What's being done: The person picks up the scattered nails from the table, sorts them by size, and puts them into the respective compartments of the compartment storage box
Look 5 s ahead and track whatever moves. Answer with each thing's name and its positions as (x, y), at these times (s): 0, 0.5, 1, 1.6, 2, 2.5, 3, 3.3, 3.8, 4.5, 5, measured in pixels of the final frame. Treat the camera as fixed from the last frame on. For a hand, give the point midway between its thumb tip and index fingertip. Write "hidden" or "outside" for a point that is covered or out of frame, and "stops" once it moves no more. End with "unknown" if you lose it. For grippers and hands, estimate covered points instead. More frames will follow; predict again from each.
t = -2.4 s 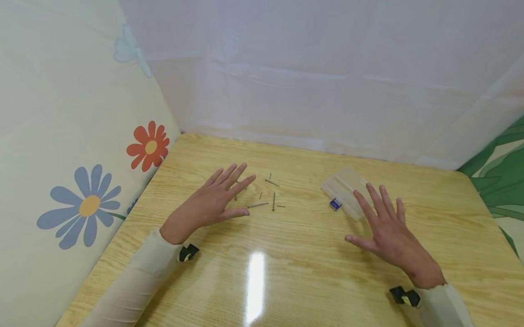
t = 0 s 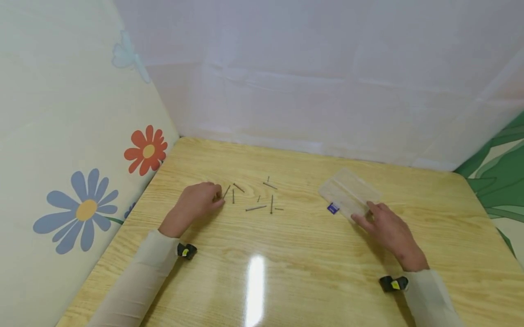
long metal nail: (227, 192) (226, 191) (225, 194) (227, 196) (238, 195) (273, 195) (321, 192) (330, 190) stops
left hand: (211, 200) (209, 200) (206, 202) (206, 203) (218, 199) (252, 197) (293, 190) (305, 188) (320, 185) (301, 185) (280, 190)

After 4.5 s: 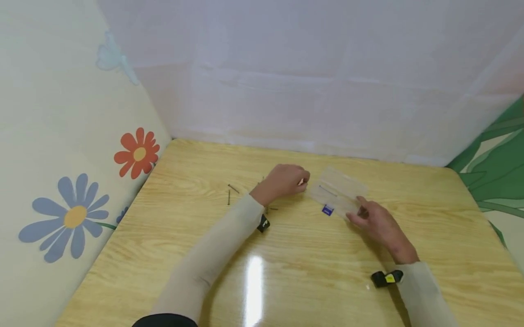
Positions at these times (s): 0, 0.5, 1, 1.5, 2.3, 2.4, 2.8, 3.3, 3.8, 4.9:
small thin nail: (273, 209) (273, 209) (273, 209) (273, 209) (273, 209) (273, 209) (273, 209) (273, 209) (273, 209) (286, 217)
left hand: (295, 185) (274, 190) (257, 206) (252, 213) (251, 212) stops

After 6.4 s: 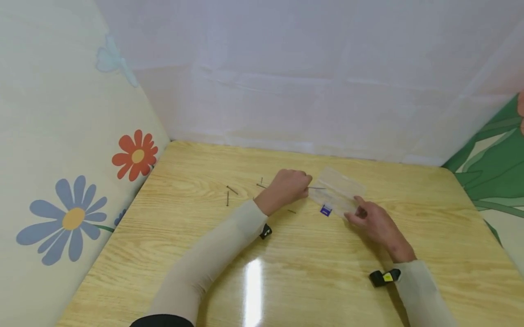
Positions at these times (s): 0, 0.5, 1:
left hand: (293, 187) (305, 184) (291, 186)

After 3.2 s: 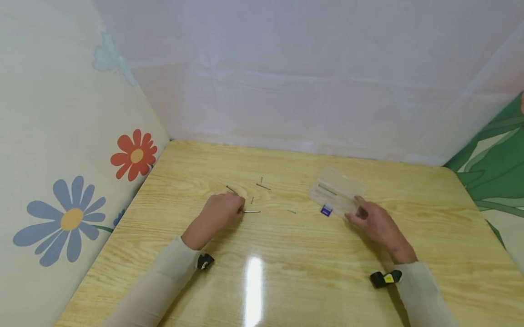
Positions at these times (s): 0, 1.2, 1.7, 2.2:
long metal nail: (251, 212) (257, 210) (268, 205) (288, 198)
left hand: (229, 213) (235, 211) (246, 205) (264, 198)

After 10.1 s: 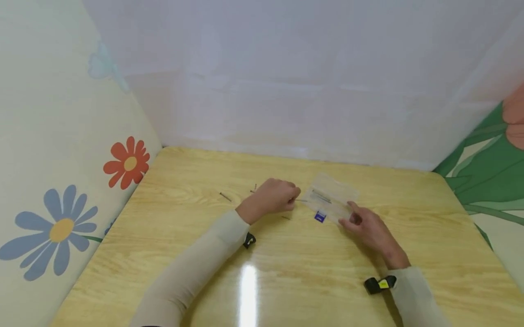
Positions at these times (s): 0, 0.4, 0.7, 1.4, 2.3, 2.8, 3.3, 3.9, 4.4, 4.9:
medium metal nail: (302, 201) (310, 198) (315, 199) (312, 200) stops
left hand: (279, 199) (288, 197) (295, 196) (278, 196) (241, 196) (226, 195) (215, 193) (210, 195) (210, 197) (209, 202)

